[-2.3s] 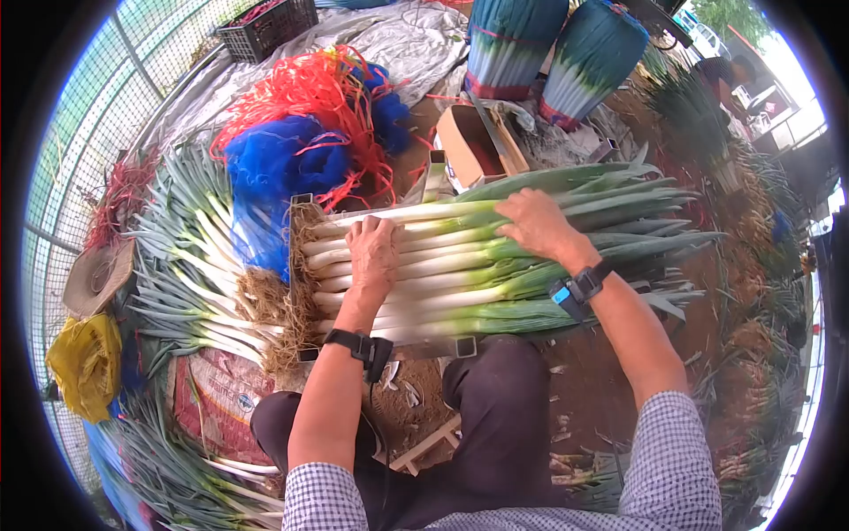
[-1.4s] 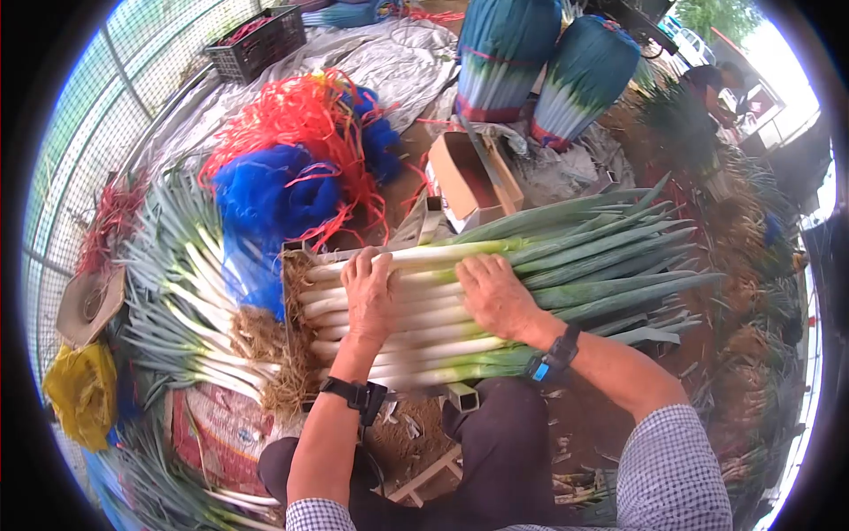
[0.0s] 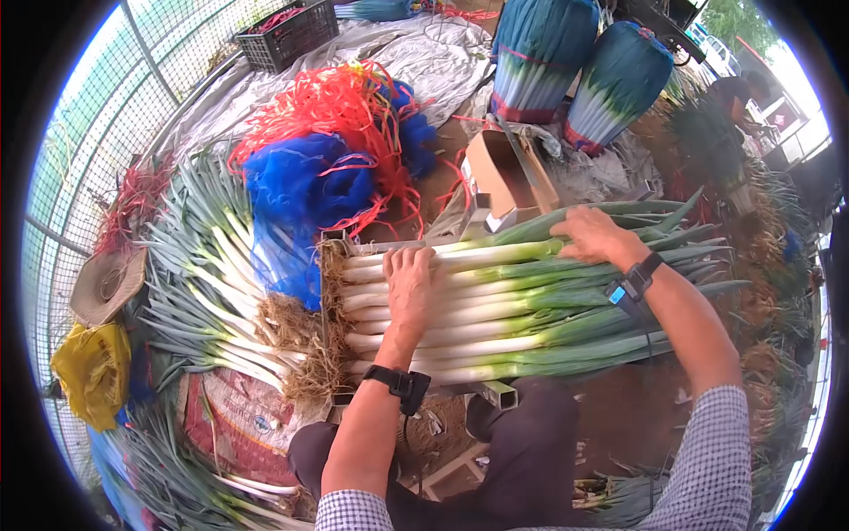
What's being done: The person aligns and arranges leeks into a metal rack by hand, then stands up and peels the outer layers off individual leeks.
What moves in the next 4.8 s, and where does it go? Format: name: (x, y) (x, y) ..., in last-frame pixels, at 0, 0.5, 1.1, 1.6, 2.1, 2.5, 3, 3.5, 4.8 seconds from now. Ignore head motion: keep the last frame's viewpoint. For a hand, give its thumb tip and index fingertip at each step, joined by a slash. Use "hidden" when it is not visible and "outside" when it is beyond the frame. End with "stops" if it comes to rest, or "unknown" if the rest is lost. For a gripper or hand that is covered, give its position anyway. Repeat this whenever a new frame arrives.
long leek with white stalk: (517, 251) (525, 242) (539, 229) (531, 244) (529, 244) (528, 242) (538, 234) (540, 230) (520, 218)
left hand: (443, 268)/(433, 252) (439, 267)/(427, 237) (437, 265)/(428, 240) (437, 272)/(427, 254) (437, 273)/(429, 245) (436, 268)/(430, 242) (441, 264)/(430, 245) (437, 265)/(423, 235) (423, 247)/(428, 235)
right hand: (564, 255)/(555, 234) (566, 248)/(563, 231) (577, 204)/(575, 183) (562, 239)/(558, 218) (567, 246)/(562, 229) (562, 221)/(559, 209) (571, 225)/(567, 216) (570, 229)/(568, 213) (562, 226)/(554, 213)

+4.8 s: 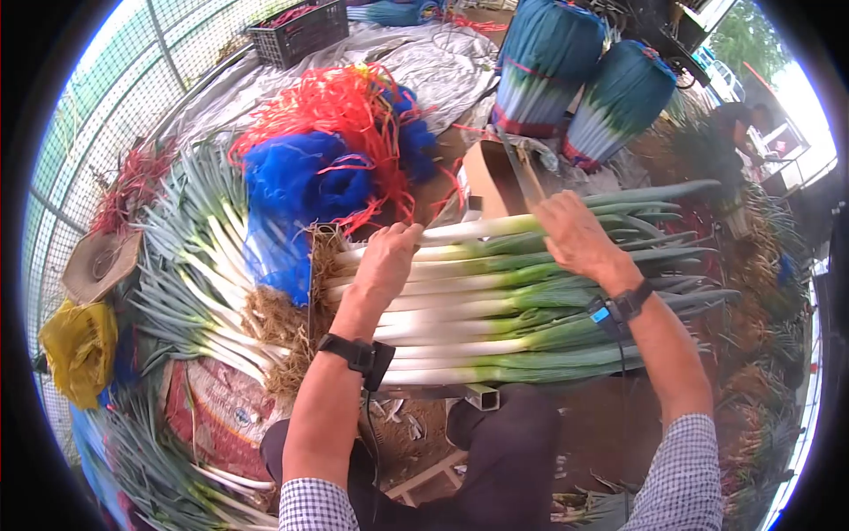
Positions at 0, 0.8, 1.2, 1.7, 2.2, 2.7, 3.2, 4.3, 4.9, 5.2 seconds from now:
long leek with white stalk: (511, 224) (510, 245) (525, 241) (519, 239) (519, 238) (516, 239) (510, 241) (480, 242) stops
left hand: (414, 247)/(419, 236) (420, 260)/(413, 251) (420, 259)/(415, 248) (419, 258)/(415, 250) (416, 259)/(412, 250) (417, 259)/(413, 249) (419, 261)/(414, 250) (418, 260)/(414, 241) (378, 280)/(378, 282) (207, 437)/(205, 429)
right hand: (552, 234)/(545, 220) (535, 236)/(533, 231) (584, 207)/(604, 210) (569, 243)/(574, 231) (605, 231)/(607, 214) (640, 240)/(646, 237) (701, 239)/(707, 236) (485, 292)/(489, 278) (492, 290)/(494, 282) (492, 276)/(486, 258)

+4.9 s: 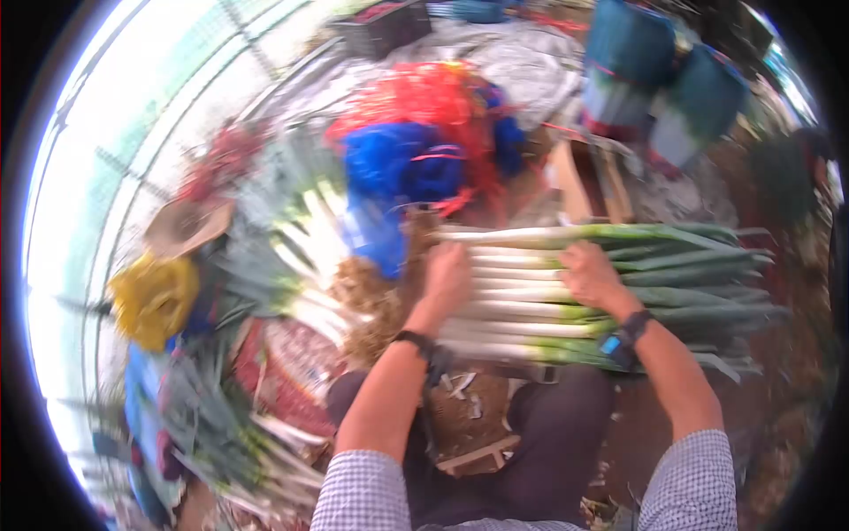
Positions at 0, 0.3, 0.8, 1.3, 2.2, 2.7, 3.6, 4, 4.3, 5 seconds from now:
slender straight leek: hidden hidden (256, 458) (254, 452) (262, 404) (277, 425) (267, 450) (256, 431) (243, 335) (323, 311)
thick leek with long bent leaf: hidden hidden (267, 440) (267, 440) (267, 440) (269, 442) (257, 453) (245, 437) (263, 325) (308, 305)
left hand: (465, 258)/(464, 259) (281, 374)/(280, 367) (344, 518)/(349, 518) (306, 499)/(298, 498) (319, 448)/(317, 441) (318, 472)/(312, 473) outside/(322, 517) outside (270, 443)/(287, 445) (325, 385)/(334, 384)
right hand: (566, 277)/(568, 270) (568, 266)/(564, 249) (584, 213)/(580, 200) (555, 272)/(556, 259) (481, 320)/(482, 304) (433, 363)/(436, 352) (258, 459)/(273, 458) (219, 446)/(222, 441) (212, 341)/(219, 326) (291, 310)/(289, 301)

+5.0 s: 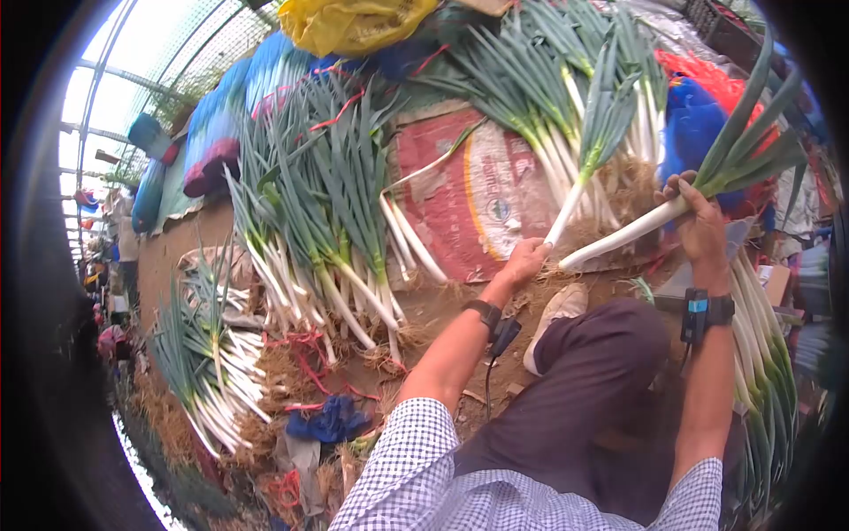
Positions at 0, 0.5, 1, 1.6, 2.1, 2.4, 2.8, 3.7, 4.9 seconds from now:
slender straight leek: (584, 177) (567, 186) stops
thick leek with long bent leaf: (692, 196) (624, 171) (612, 181) (611, 194) (584, 245) (575, 234) (601, 164) (566, 197) (566, 197)
thick leek with broad leaves: (337, 262) (337, 262) (339, 259) (371, 245) (561, 285) (551, 250) (431, 180) (594, 170) (801, 392)
left hand: (550, 245)/(549, 250) (390, 325)/(384, 328) (391, 309)/(388, 304) (425, 382)/(426, 368) (518, 445)/(525, 419) (514, 408)/(516, 380) (442, 339)/(442, 315) (525, 363)/(528, 334) (759, 321)/(763, 312)
right hand: (683, 183)/(682, 173) (624, 156)/(619, 154) (615, 162)/(604, 162) (647, 169)/(623, 154) (615, 265)/(597, 250) (584, 247)/(575, 238) (622, 153)/(613, 148) (642, 246)/(629, 205) (801, 412)/(808, 398)

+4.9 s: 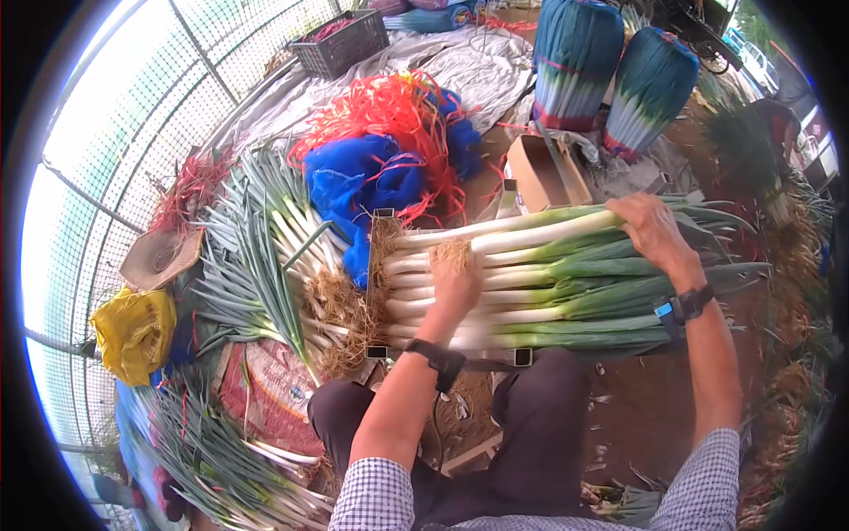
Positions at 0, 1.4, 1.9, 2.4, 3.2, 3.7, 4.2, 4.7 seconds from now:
thick leek with long bent leaf: (300, 342) (300, 342) (300, 342) (300, 342) (300, 342) (309, 356) (288, 362) (247, 429)
thick leek with broad leaves: (590, 223) (542, 218) (519, 222) stops
left hand: (474, 258)/(471, 244) (439, 232)/(426, 218) (447, 232)/(432, 217) (482, 256)/(457, 229) (345, 264)/(357, 257) (329, 378)/(326, 378) (303, 385)/(299, 387) (255, 463)/(271, 468)
right hand: (629, 219)/(615, 204) (513, 245)/(512, 241) (527, 220)/(534, 215) (531, 214)/(533, 214) (526, 290)/(511, 251) (525, 291)/(509, 250) (520, 293)/(511, 252) (500, 284)/(497, 258)

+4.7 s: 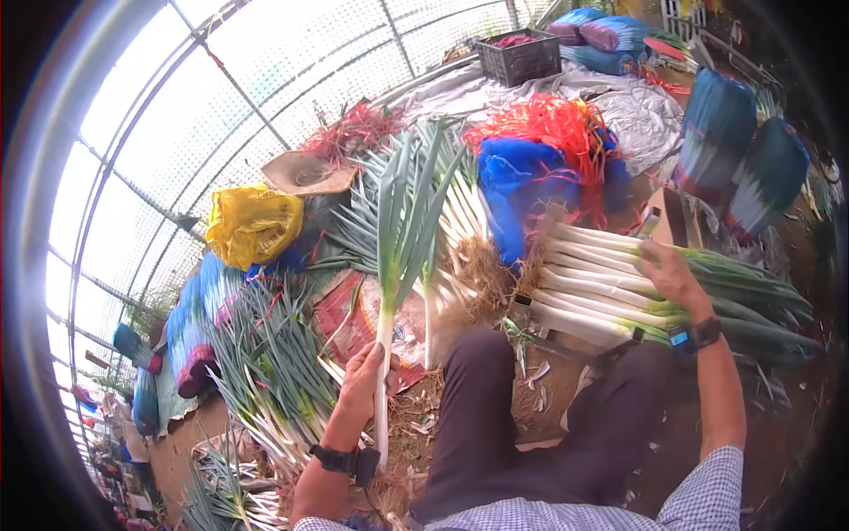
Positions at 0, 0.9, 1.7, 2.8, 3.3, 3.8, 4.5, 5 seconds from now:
thick leek with long bent leaf: (387, 312) (716, 234) (669, 233) (668, 238) (657, 242) (662, 243) (650, 237) (650, 237)
left hand: (378, 343)/(390, 354) (675, 244)/(679, 229) (629, 235)/(630, 225) (622, 239)/(620, 229) (599, 232)/(588, 228) (593, 231)/(590, 226) (399, 356)/(398, 357) (437, 343)/(431, 343)
right hand: (639, 271)/(640, 255) (765, 251)/(751, 243) (707, 242)/(706, 238) (715, 241)/(720, 229) (679, 254)/(686, 250) (681, 252)/(684, 247) (689, 255)/(689, 249) (670, 306)/(667, 305)

